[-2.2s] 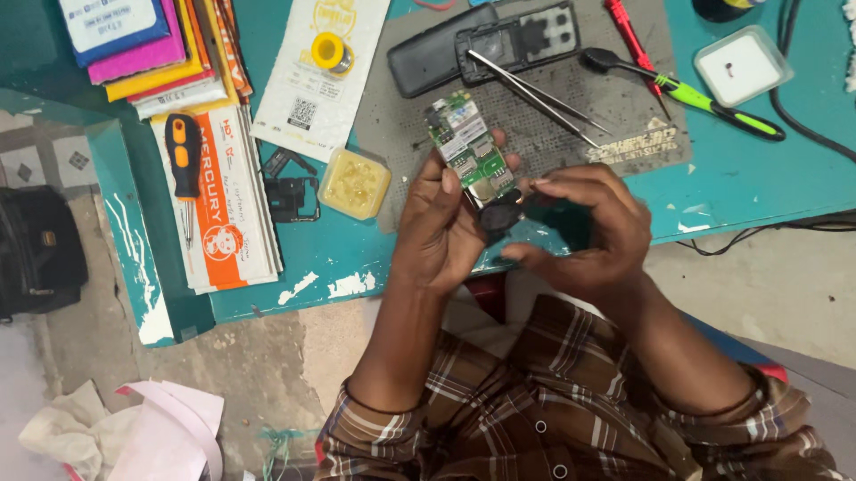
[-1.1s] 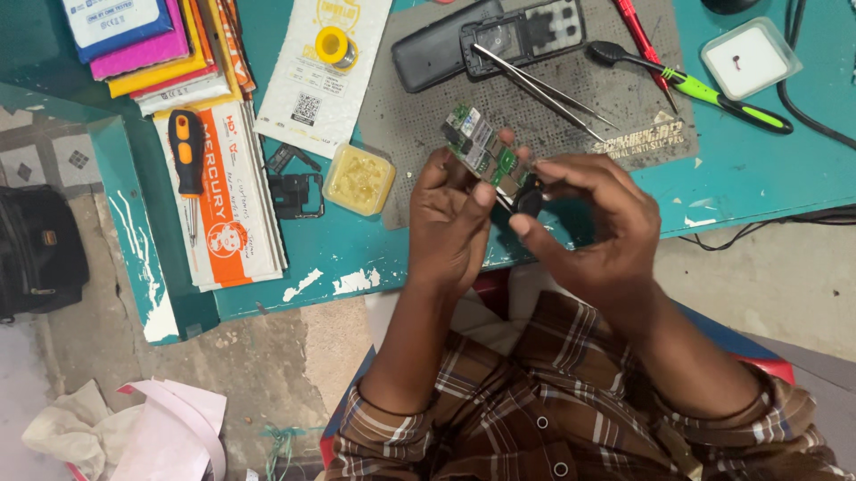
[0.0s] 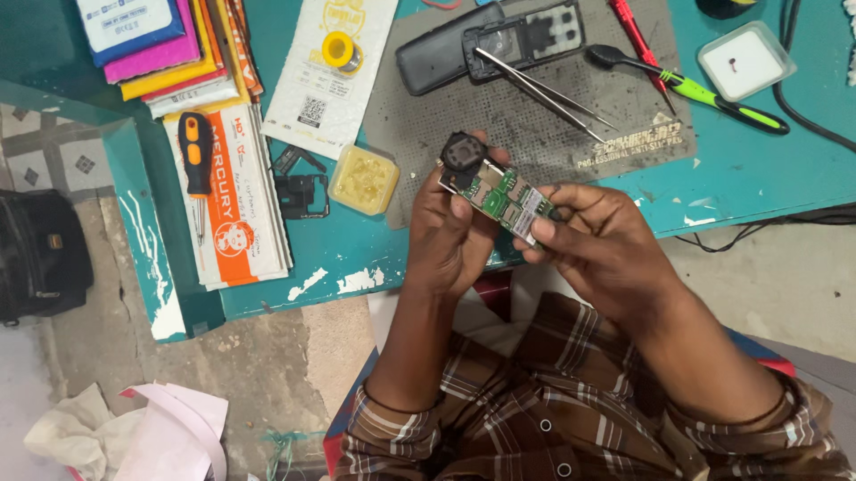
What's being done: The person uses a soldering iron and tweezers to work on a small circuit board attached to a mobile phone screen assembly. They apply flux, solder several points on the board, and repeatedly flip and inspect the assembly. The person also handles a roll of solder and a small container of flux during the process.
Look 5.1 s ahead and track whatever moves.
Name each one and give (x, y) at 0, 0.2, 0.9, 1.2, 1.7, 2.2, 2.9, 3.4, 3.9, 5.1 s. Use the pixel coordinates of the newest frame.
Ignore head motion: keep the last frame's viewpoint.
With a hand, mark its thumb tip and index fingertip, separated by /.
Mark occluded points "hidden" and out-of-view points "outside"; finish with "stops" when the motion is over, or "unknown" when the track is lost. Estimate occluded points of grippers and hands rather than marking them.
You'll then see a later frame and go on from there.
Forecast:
green phone circuit board with screen and speaker: (498, 191) (496, 192) (539, 192) (549, 216) (553, 231) (566, 248) (514, 190) (525, 169) (544, 196) (547, 213)
left hand: (458, 201)/(477, 141) (455, 200)/(480, 141) (528, 223)/(527, 165) (535, 231)/(521, 149) (530, 246)/(512, 178) (551, 289)/(532, 255) (482, 196)/(488, 141) (499, 179)/(473, 143) (528, 209)/(531, 191) (534, 222)/(534, 217)
right hand: (545, 223)/(533, 200) (544, 228)/(529, 204) (548, 252)/(561, 173) (565, 235)/(575, 223) (577, 262)/(587, 259) (591, 280)/(582, 255) (575, 227)/(579, 195) (564, 228)/(581, 178) (599, 201)/(607, 183) (572, 194)/(577, 195)

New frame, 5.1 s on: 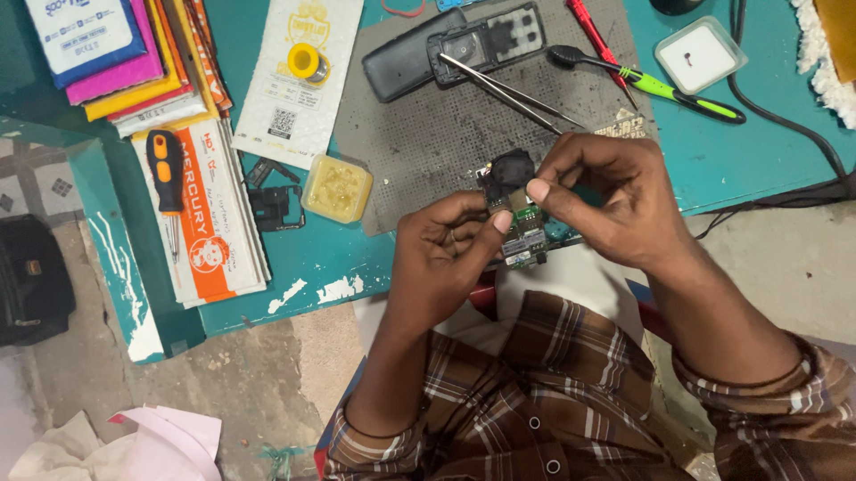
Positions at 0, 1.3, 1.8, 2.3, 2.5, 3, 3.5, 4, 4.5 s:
green phone circuit board with screen and speaker: (516, 211) (470, 171) (459, 156) (456, 156) (455, 158) (447, 178) (507, 237) (525, 242) (537, 249)
clear plastic spray bottle: hidden hidden hidden hidden hidden (723, 112) (722, 163) (666, 273) (648, 280)
left hand: (504, 221)/(505, 216) (474, 203)/(463, 163) (472, 200)/(451, 150) (474, 200)/(448, 146) (474, 199)/(450, 149) (461, 208)/(442, 163) (530, 300)/(506, 224) (547, 307)/(528, 227) (555, 312)/(543, 240)

